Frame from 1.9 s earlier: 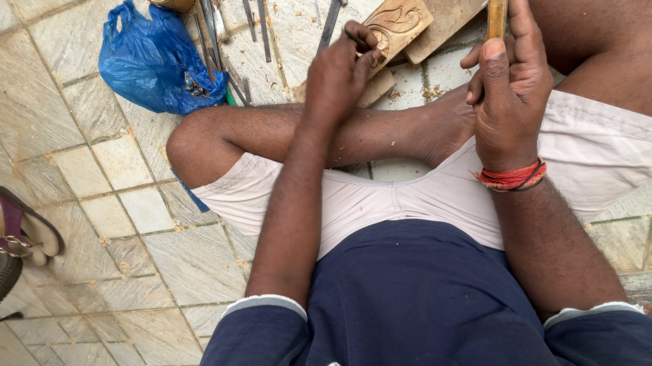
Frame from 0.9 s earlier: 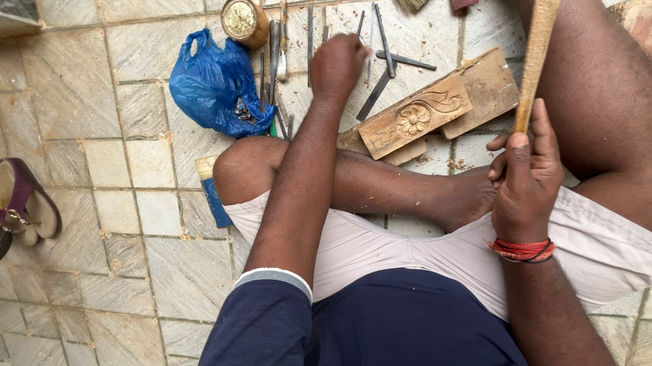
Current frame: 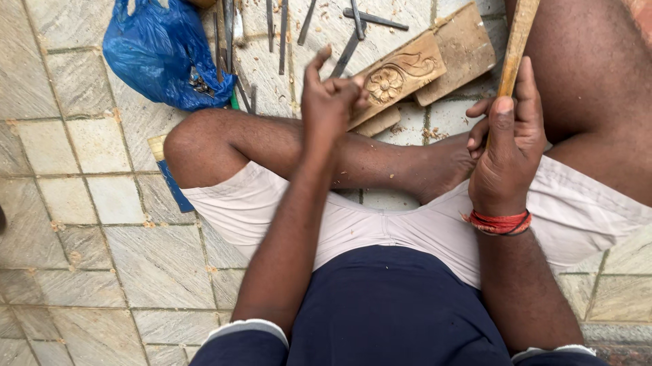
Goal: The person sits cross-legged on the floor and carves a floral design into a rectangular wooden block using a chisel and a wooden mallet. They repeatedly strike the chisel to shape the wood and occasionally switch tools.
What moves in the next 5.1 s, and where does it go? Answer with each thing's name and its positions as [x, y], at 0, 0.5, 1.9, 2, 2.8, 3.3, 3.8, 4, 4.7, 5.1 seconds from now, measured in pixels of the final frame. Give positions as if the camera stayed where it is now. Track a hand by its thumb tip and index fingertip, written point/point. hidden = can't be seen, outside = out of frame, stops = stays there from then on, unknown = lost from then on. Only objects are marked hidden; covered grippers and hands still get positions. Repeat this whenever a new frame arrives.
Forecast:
flat wooden mallet stick: [517, 46] [527, 59] [320, 95] [319, 90] [488, 70] [586, 58] [606, 12] [612, 12] [640, 10] outside
wooden block with carved flower: [390, 81] [390, 81] [390, 81] [390, 81] [390, 81] [390, 81] [390, 81] [405, 101] [394, 98] [393, 91]
notched plain wooden board: [461, 51] [461, 51] [461, 51] [461, 51] [461, 51] [461, 51] [461, 51] [461, 51] [471, 101] [474, 89]
thin silvery metal chisel: [341, 83] [336, 103] [350, 110] [352, 111] hidden hidden [326, 61] stops
left hand: [356, 76]/[338, 58] [363, 99]/[355, 97] [378, 103]/[372, 107] [383, 103]/[374, 102] [399, 85]/[398, 72] [300, 56]/[304, 47] [378, 110]/[351, 73] [396, 146]/[371, 76] [365, 130]/[355, 79] [385, 121]/[354, 50]
right hand: [505, 99]/[519, 64] [520, 105]/[523, 60] [417, 99]/[391, 73] [442, 95]/[417, 66] [576, 57]/[565, 46] [608, 25]/[581, 29] [612, 13]/outside [618, 14]/outside [618, 56]/[619, 21] [620, 32]/[622, 1]

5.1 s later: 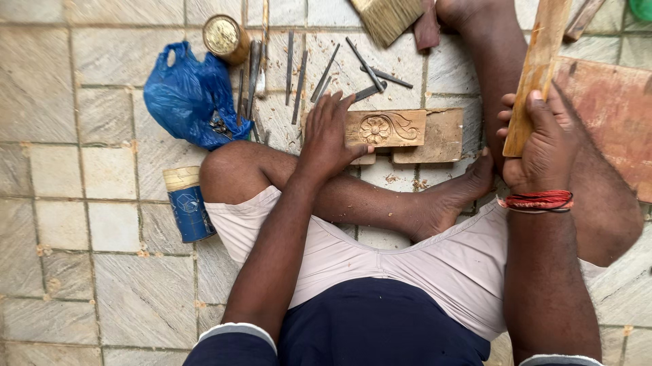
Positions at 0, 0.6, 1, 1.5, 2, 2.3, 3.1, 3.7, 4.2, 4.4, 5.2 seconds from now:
flat wooden mallet stick: [537, 71] [529, 69] [533, 70] [535, 66] [530, 67] [538, 67] [527, 67] [533, 69] [543, 56] [537, 58] [489, 84]
wooden block with carved flower: [377, 129] [374, 126] [374, 126] [374, 126] [374, 126] [374, 126] [374, 126] [378, 129] [364, 141] [363, 150] [368, 138]
notched plain wooden board: [441, 136] [441, 136] [441, 136] [441, 136] [441, 136] [441, 136] [441, 136] [441, 136] [426, 157] [427, 162] [432, 149]
left hand: [370, 154]/[347, 95] [423, 159]/[445, 159] [491, 142]/[526, 164] [494, 146]/[531, 177] [502, 164]/[530, 183] [499, 177]/[523, 189] [465, 201]/[478, 165] [402, 173]/[401, 108] [369, 149]/[391, 123] [378, 171]/[388, 126] [334, 105]/[332, 101]
right hand: [536, 92]/[534, 74] [531, 89]/[525, 71] [532, 95]/[527, 75] [530, 97]/[527, 76] [525, 103]/[522, 83] [533, 96]/[529, 75] [525, 92]/[520, 73] [530, 93]/[528, 72] [534, 95]/[533, 75] [529, 98]/[526, 77] [498, 119]/[491, 99]

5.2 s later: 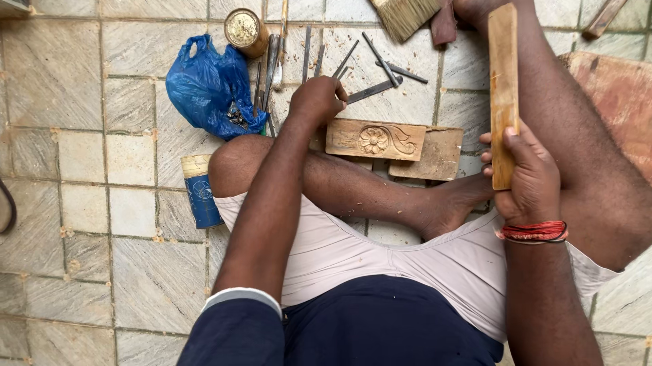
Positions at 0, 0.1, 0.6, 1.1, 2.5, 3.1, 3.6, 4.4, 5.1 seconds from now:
flat wooden mallet stick: [503, 94] [503, 93] [502, 92] [502, 102] [504, 96] [509, 113] [505, 136] [432, 128] [403, 116]
wide flat metal chisel: [370, 91] [370, 91] [379, 88] [364, 83] [331, 88] [354, 94] stops
dark round metal gouge: [380, 59] [380, 59] [380, 59] [380, 59] [380, 59] [388, 95] [392, 135] [396, 148] [399, 153]
left hand: [345, 107]/[344, 103] [346, 104]/[346, 100] [365, 103]/[357, 96] [347, 99]/[346, 93] [386, 51]/[370, 63] [386, 110]/[384, 90] [389, 135]/[393, 133] [387, 146]/[395, 142] [377, 150]/[395, 140]
right hand: [511, 129]/[504, 109] [507, 129]/[502, 109] [505, 127]/[500, 106] [504, 127]/[501, 104] [507, 129]/[502, 107] [512, 121]/[507, 95] [503, 162]/[505, 136] [427, 186]/[456, 152] [416, 181]/[431, 151]

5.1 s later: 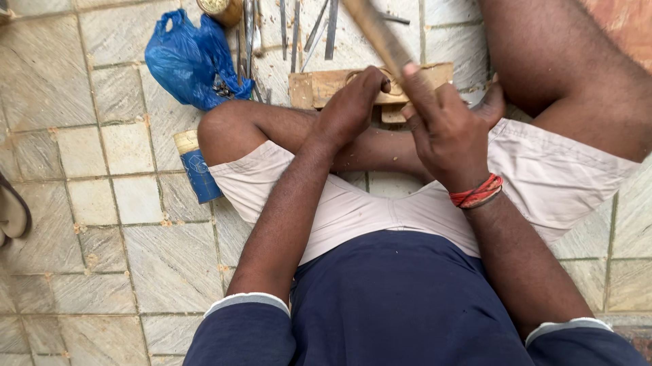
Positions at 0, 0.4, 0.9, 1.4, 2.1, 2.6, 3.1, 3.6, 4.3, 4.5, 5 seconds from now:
flat wooden mallet stick: [385, 43] [393, 46] [454, 52] [442, 60] [399, 49] [487, 46] [527, 39] [522, 48] [485, 55] [475, 52] [502, 57]
dark round metal gouge: [385, 83] [384, 86] [363, 75] [365, 75] [366, 76] [328, 67] [457, 112] [407, 83] [407, 82] [407, 84] [411, 88]
left hand: [366, 94]/[383, 79] [378, 94]/[383, 83] [368, 83]/[368, 74] [371, 83]/[370, 75] [370, 88]/[363, 74] [343, 66]/[342, 61] [462, 107]/[458, 99] [446, 79]/[441, 83] [435, 67]/[436, 78] [437, 70]/[437, 84] [439, 79]/[438, 96]
right hand: [408, 115]/[418, 76] [416, 114]/[430, 73] [445, 105]/[469, 63] [437, 116]/[466, 65] [409, 106]/[423, 57] [479, 79]/[503, 42] [516, 72]/[534, 44] [509, 102]/[525, 76] [456, 122]/[483, 92] [458, 120]/[487, 92] [456, 128]/[486, 100]

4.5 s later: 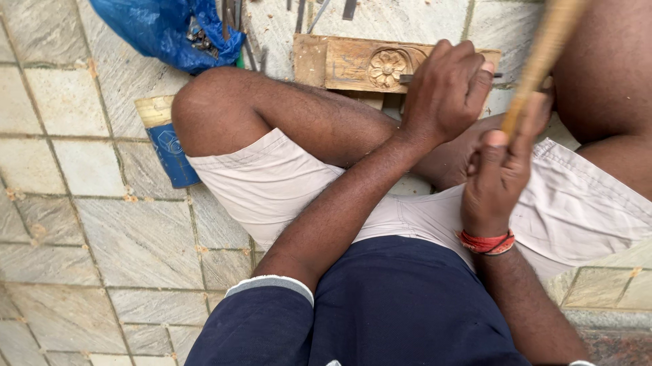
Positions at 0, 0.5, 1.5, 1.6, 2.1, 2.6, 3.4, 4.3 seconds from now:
flat wooden mallet stick: [543, 53] [573, 65] [564, 61] [571, 66] [595, 93] [592, 102] [488, 66] [540, 120]
dark round metal gouge: [448, 76] [449, 80] [447, 83] [448, 83] [445, 83] [446, 86] [454, 54] [471, 66]
left hand: [486, 64]/[477, 78] [483, 75]/[473, 92] [487, 79]/[475, 93] [487, 79]/[475, 93] [483, 74]/[469, 91] [476, 71]/[465, 88] [448, 50]/[455, 57] [472, 63]/[449, 89]
right hand: [500, 133]/[540, 104] [495, 141]/[534, 112] [506, 142]/[547, 114] [509, 145]/[552, 120] [518, 152]/[574, 128] [515, 151]/[571, 127] [477, 144]/[522, 108] [511, 159]/[555, 129]

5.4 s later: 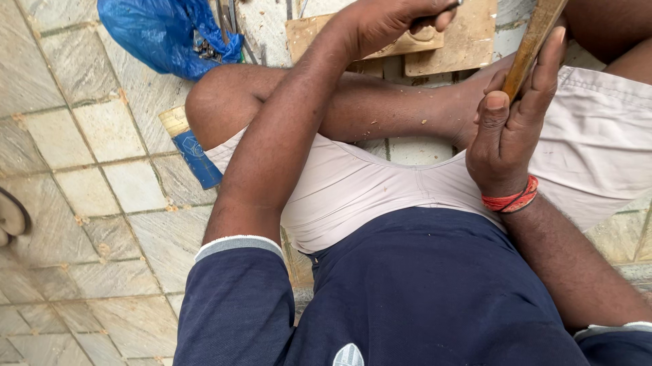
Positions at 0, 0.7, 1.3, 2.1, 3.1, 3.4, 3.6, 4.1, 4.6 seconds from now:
flat wooden mallet stick: [533, 43] [484, 44] [470, 30] [527, 19] outside outside outside outside outside
dark round metal gouge: [446, 6] [442, 11] [438, 15] hidden [359, 18] [350, 15] [364, 20] [368, 18] [367, 11]
left hand: outside/[444, 34] outside/[442, 27] [442, 8]/[433, 36] unknown
right hand: [497, 100]/[554, 60] [473, 81]/[513, 35] [475, 81]/[507, 32] [508, 61]/[541, 23] [398, 7]/outside outside outside outside outside

